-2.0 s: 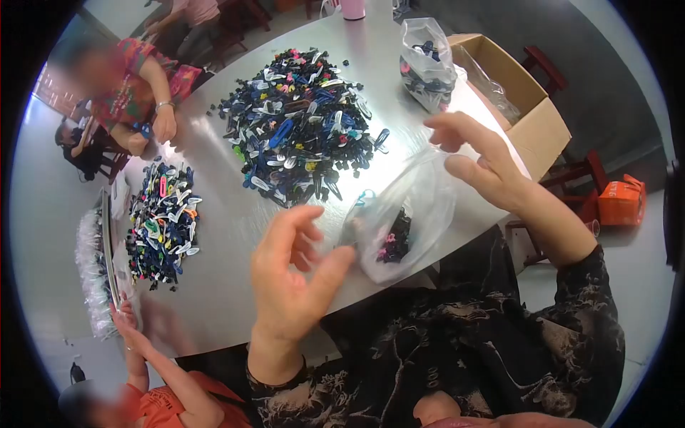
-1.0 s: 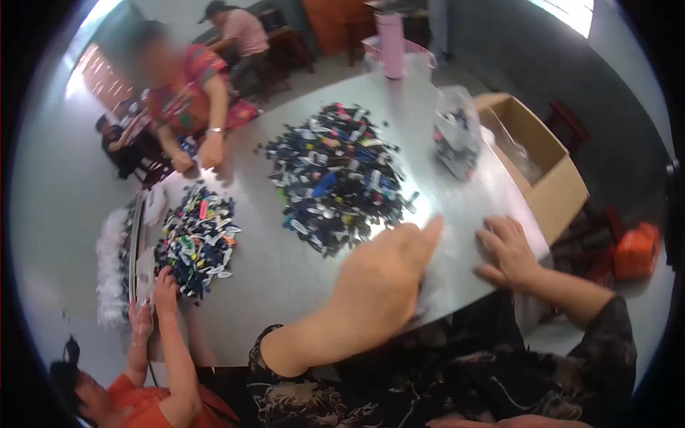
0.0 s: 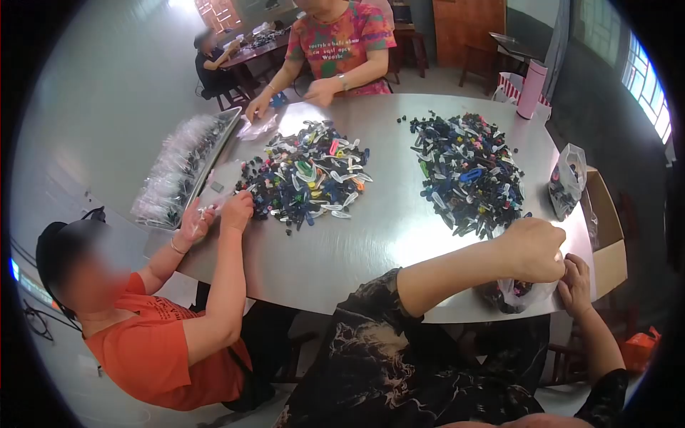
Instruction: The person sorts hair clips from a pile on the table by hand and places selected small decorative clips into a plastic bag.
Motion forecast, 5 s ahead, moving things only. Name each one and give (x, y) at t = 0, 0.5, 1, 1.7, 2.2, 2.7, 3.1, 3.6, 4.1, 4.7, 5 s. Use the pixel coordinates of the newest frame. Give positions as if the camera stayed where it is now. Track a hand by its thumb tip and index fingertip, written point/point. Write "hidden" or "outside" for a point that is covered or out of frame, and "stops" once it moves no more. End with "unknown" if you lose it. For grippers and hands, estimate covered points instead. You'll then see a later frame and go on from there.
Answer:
clear plastic bag of small black and pink clips: (516, 291) (513, 282) (515, 287) (533, 261) (516, 259) (508, 256) (508, 256) (508, 256) (508, 256) (524, 229) (525, 222)
clear plastic bag of mixed snap clips: (566, 183) (566, 183) (566, 183) (566, 183) (566, 183) (570, 189) (576, 180) (563, 142) (556, 143) stops
left hand: (553, 257)/(547, 252) (546, 251)/(548, 253) (531, 259)/(534, 250) (541, 233)/(548, 225) (532, 229)/(532, 227) (592, 141)/(582, 128) (578, 141)/(574, 143) (558, 105)/(553, 108) (465, 188)/(449, 197) (508, 221)/(504, 211) (508, 221)/(510, 214)
right hand: (564, 284)/(567, 264) (564, 283)/(568, 264) (564, 285)/(569, 265) (562, 286)/(570, 258) (588, 202)/(591, 199) (588, 201)/(592, 191) (601, 193)/(602, 182) (591, 144)/(590, 138) (554, 224)/(554, 211) (545, 241)/(544, 240) (544, 253)/(547, 252)

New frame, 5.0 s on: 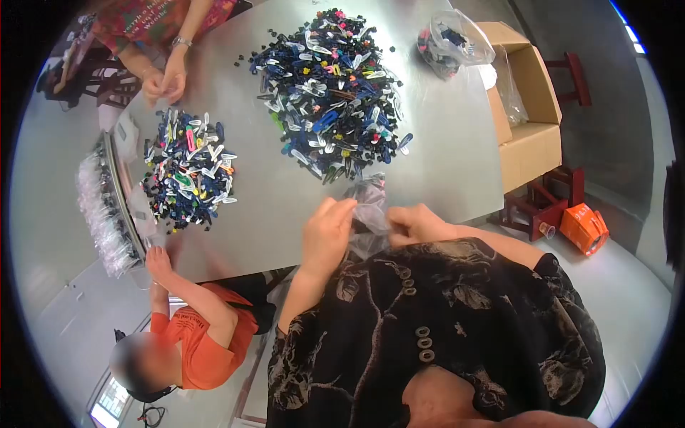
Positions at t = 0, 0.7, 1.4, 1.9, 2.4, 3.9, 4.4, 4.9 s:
clear plastic bag of small black and pink clips: (368, 217) (360, 231) (376, 214) (384, 177) stops
large pile of mixed hair clips: (330, 96) (330, 96) (330, 96) (326, 83) (333, 77) (335, 73) (328, 85) (336, 78)
left hand: (351, 215)/(355, 206) (356, 227)/(339, 201) (342, 215)/(341, 201) (339, 165)/(317, 152) (341, 155)/(320, 141) (307, 189)/(315, 188) (301, 142)/(316, 154) (317, 99)/(337, 108)
right hand: (393, 240)/(399, 235) (384, 244)/(379, 228) (407, 180)/(406, 167) (368, 156)/(352, 151) (395, 113)/(388, 102) (361, 69)/(354, 53) (322, 40)/(333, 26) (336, 90)/(331, 78)

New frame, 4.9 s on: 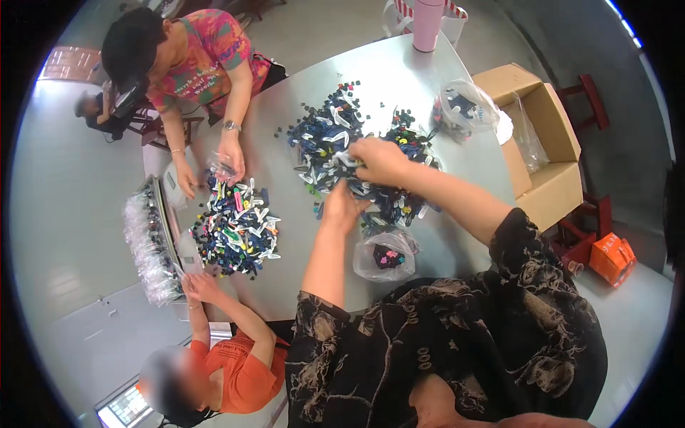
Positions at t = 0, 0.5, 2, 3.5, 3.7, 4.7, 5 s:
large pile of mixed hair clips: (362, 155) (368, 157) (370, 168) stops
left hand: (347, 175)/(365, 180) (324, 199)/(346, 199) (331, 259)/(340, 255) (358, 241)/(356, 240) (337, 241)/(334, 239) (362, 236)/(358, 233) (351, 229)/(347, 226)
right hand: (361, 169)/(356, 158) (388, 215)/(372, 209) (412, 234)/(398, 213) (393, 290)/(386, 280) (403, 278)/(402, 264) (399, 218)/(400, 213) (402, 217)/(405, 209)

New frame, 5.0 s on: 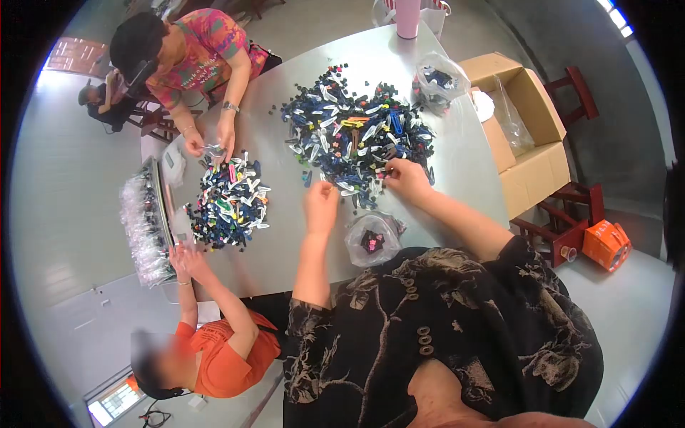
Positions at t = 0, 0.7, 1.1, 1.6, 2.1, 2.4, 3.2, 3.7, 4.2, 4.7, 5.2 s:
left hand: (336, 190)/(332, 189) (335, 232)/(327, 227) (342, 199)/(339, 194) (349, 229)/(342, 226) (351, 217)/(349, 212) (346, 210)/(343, 207) (368, 226)/(368, 221) (345, 243)/(339, 240) (370, 197)/(371, 193) (357, 190)/(358, 185) (330, 213)/(327, 208)
right hand: (385, 180)/(388, 173) (392, 187)/(393, 190) (392, 192)/(386, 185) (384, 195)/(386, 188) (378, 192)/(379, 185) (377, 240)/(373, 231) (383, 215)/(377, 216) (389, 217)/(387, 213) (381, 261)/(371, 254) (383, 255)/(377, 246) (381, 196)/(377, 188)

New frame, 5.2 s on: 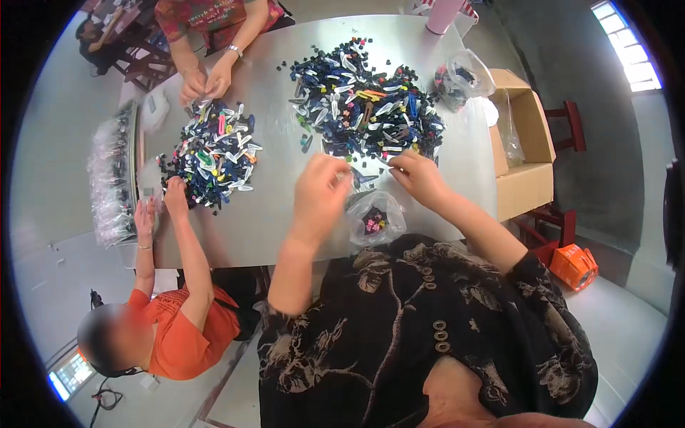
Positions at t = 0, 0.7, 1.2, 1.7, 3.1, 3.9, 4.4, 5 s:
left hand: (349, 177)/(346, 171) (318, 183)/(315, 180) (328, 168)/(323, 164) (337, 193)/(327, 192) (343, 215)/(337, 201) (350, 176)/(347, 167) (380, 140)/(387, 133) (365, 172)/(364, 168)
right hand: (393, 173)/(392, 164) (390, 207)/(388, 193) (377, 173)/(370, 166) (373, 158)/(370, 151) (433, 153)/(441, 145) (403, 145)/(403, 138) (422, 161)/(423, 159) (424, 162)/(425, 160)

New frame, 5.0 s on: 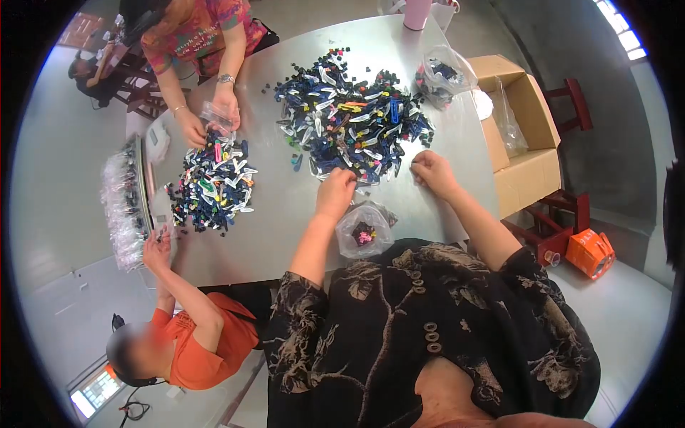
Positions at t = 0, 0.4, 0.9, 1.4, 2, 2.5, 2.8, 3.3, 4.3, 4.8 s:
left hand: (354, 184)/(353, 180) (350, 177)/(346, 174) (342, 216)/(335, 215) (368, 193)/(367, 188) (352, 187)/(342, 182) (361, 234)/(349, 224) (345, 227)/(338, 221) (330, 233)/(324, 228) (323, 230)/(319, 228) (295, 157)/(289, 156)
right hand: (412, 167)/(414, 165) (412, 166)/(414, 165) (413, 167)/(414, 164) (414, 167)/(416, 167) (415, 170)/(416, 168) (412, 167)/(413, 167) (373, 248)/(365, 241) (429, 149)/(434, 145) (422, 162)/(424, 152) (416, 171)/(417, 166)

